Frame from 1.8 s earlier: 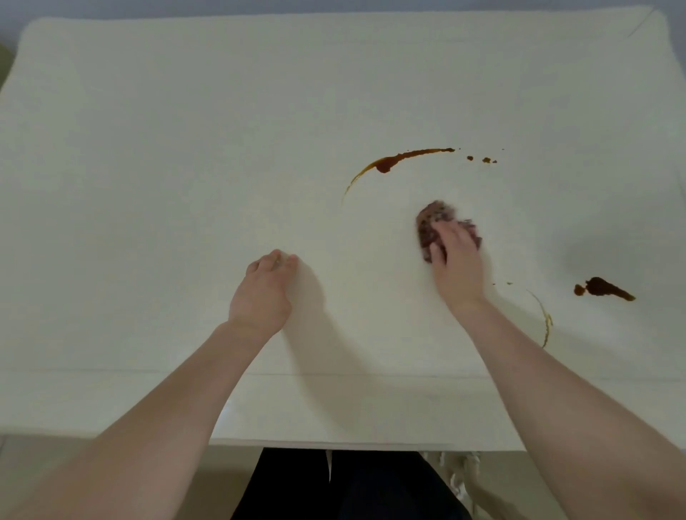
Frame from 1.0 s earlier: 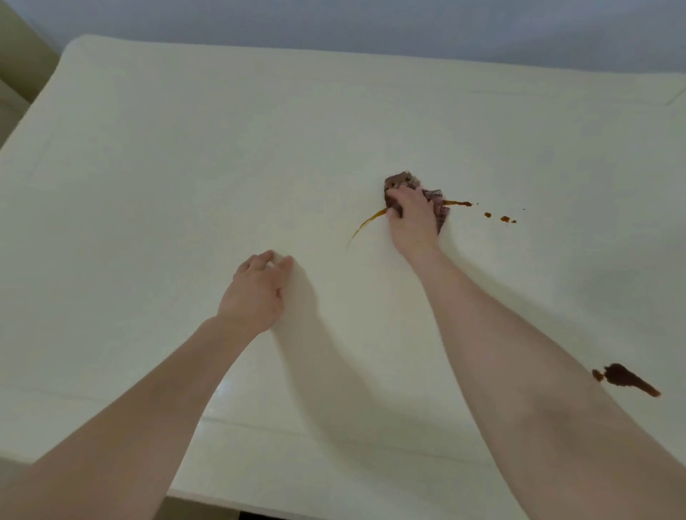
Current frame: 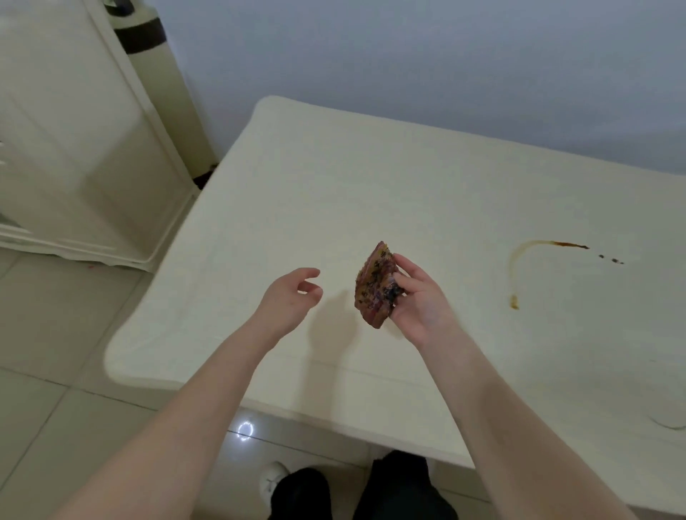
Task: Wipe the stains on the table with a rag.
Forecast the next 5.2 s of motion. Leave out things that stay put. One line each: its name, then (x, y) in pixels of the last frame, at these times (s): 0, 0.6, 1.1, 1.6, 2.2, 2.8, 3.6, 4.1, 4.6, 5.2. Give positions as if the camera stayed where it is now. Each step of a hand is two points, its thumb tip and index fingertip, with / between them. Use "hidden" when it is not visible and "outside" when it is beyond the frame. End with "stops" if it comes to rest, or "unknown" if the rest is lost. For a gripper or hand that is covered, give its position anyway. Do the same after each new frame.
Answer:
purple patterned rag: (378, 285) (112, 166) outside outside outside outside outside outside outside outside
left hand: (313, 286)/(315, 271) (79, 185)/(91, 186) outside outside outside outside outside outside outside outside
right hand: (384, 281)/(383, 259) (112, 152)/(108, 131) outside outside outside outside outside outside outside outside

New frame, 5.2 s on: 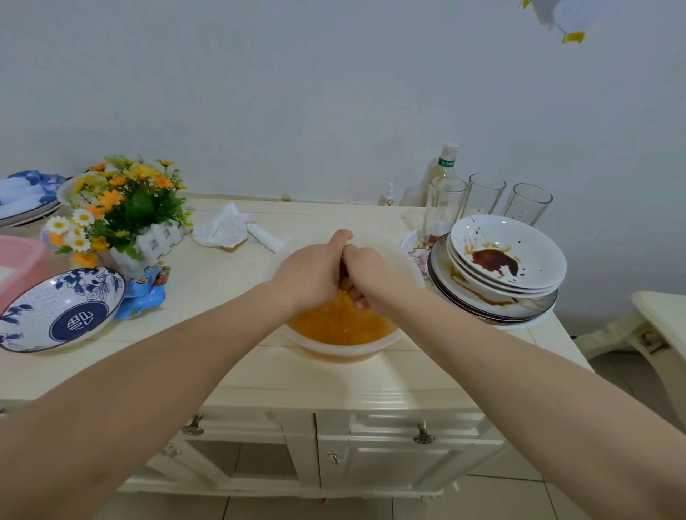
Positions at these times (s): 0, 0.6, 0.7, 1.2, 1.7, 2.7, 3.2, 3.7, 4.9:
purple patterned rag: (345, 274) (340, 271) (335, 262) (470, 299) outside outside outside outside outside
left hand: (335, 273)/(349, 238) (342, 298)/(351, 279) (342, 291)/(349, 263) (463, 290)/(470, 261) outside outside outside outside outside
right hand: (347, 258)/(342, 274) (330, 237)/(346, 268) (331, 239)/(341, 260) (495, 293)/(487, 284) outside outside outside outside outside

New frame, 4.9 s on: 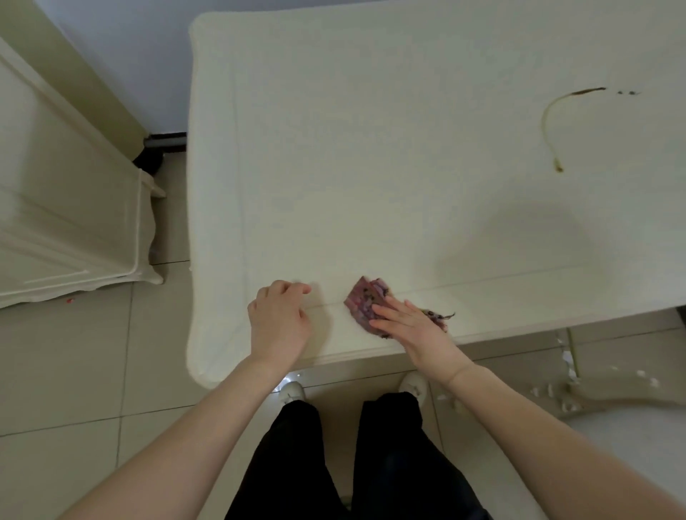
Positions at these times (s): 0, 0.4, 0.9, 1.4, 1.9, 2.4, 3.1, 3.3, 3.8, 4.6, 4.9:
purple patterned rag: (377, 307) (500, 274) (587, 272) (517, 269) (619, 200) (606, 197) (509, 216) (501, 210) (543, 199) (550, 182) (611, 199)
left hand: (290, 309)/(305, 284) (395, 296)/(403, 272) (456, 282)/(471, 255) (465, 270)/(471, 250) (530, 241)/(522, 211) (529, 243)/(520, 218) (427, 293)/(412, 260) (417, 290)/(406, 256) (469, 252)/(467, 229) (548, 191)/(539, 165) (606, 202)/(601, 188)
right hand: (399, 330)/(374, 318) (506, 299)/(485, 276) (564, 279)/(566, 257) (531, 299)/(513, 282) (611, 224)/(598, 210) (616, 217)/(608, 207) (524, 233)/(504, 227) (493, 230)/(475, 224) (553, 212)/(533, 212) (633, 175)/(625, 152) (641, 168)/(627, 149)

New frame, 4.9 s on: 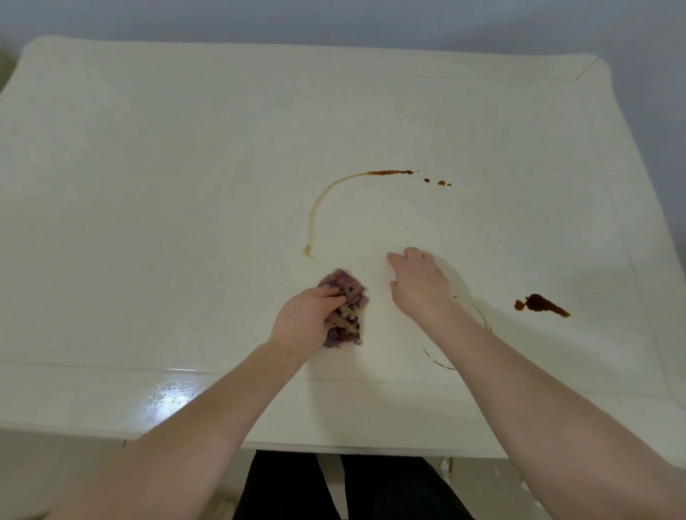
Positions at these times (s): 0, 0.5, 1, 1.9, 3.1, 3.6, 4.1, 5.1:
purple patterned rag: (342, 307) (339, 271) (315, 244) (306, 181) (299, 127) (354, 154) (344, 138) (357, 74)
left hand: (329, 309)/(340, 290) (332, 293)/(348, 268) (324, 273)/(329, 236) (314, 196)/(304, 159) (310, 144)/(301, 110) (344, 157)/(362, 133) (343, 158)/(354, 125) (362, 91)/(364, 65)
right hand: (396, 276)/(393, 250) (393, 275)/(392, 248) (385, 252)/(393, 228) (414, 209)/(426, 186) (398, 142)/(400, 127) (403, 140)/(398, 134) (400, 143)/(398, 132) (398, 140)/(399, 122)

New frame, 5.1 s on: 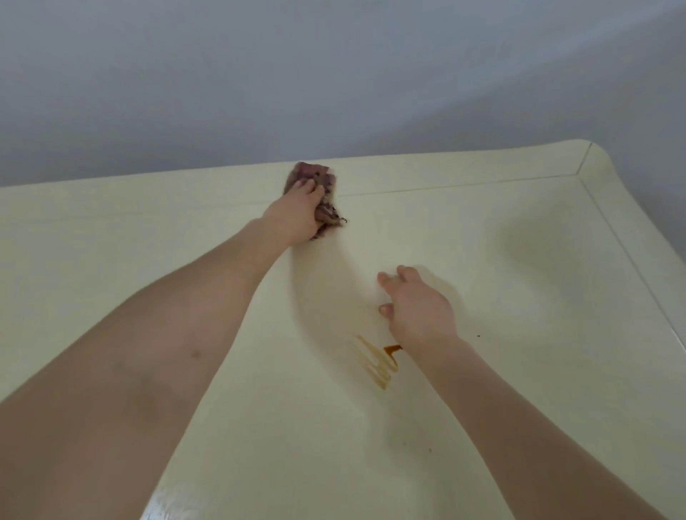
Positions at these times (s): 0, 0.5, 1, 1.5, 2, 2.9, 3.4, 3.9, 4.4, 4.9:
purple patterned rag: (314, 198) (348, 315) (366, 320) (382, 310) (352, 209) (423, 282) (431, 375) (422, 508) outside outside
left hand: (325, 219)/(321, 184) (316, 332)/(329, 279) (311, 339)/(297, 290) (318, 310)/(298, 248) (314, 308)/(299, 247) (328, 354)/(328, 321) (343, 488)/(333, 406) (334, 502)/(325, 431) outside outside
right hand: (388, 296)/(383, 266) (353, 317)/(349, 276) (361, 350)/(355, 312) (376, 316)/(374, 293) (351, 216)/(343, 201) (421, 290)/(418, 269) (438, 391)/(421, 367) (449, 505)/(416, 486) outside outside

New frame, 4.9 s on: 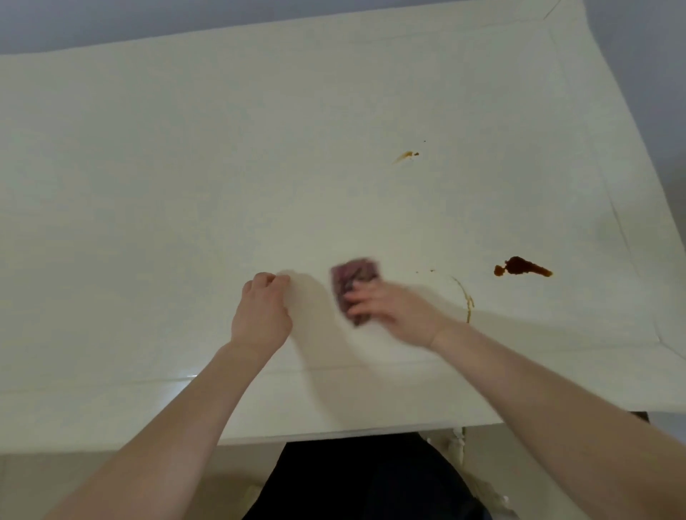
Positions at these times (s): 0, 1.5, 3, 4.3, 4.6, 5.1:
purple patterned rag: (356, 288) (346, 366) (446, 334) (484, 300) (526, 259) (519, 295)
left hand: (277, 310)/(285, 278) (300, 349)/(313, 321) (443, 333)/(430, 311) (475, 311)/(479, 297) (521, 276)/(523, 263) (501, 294)/(514, 273)
right hand: (371, 297)/(365, 299) (337, 411)/(325, 395) (482, 325)/(474, 311) (577, 295)/(570, 266) (577, 298)/(568, 268) (588, 300)/(573, 269)

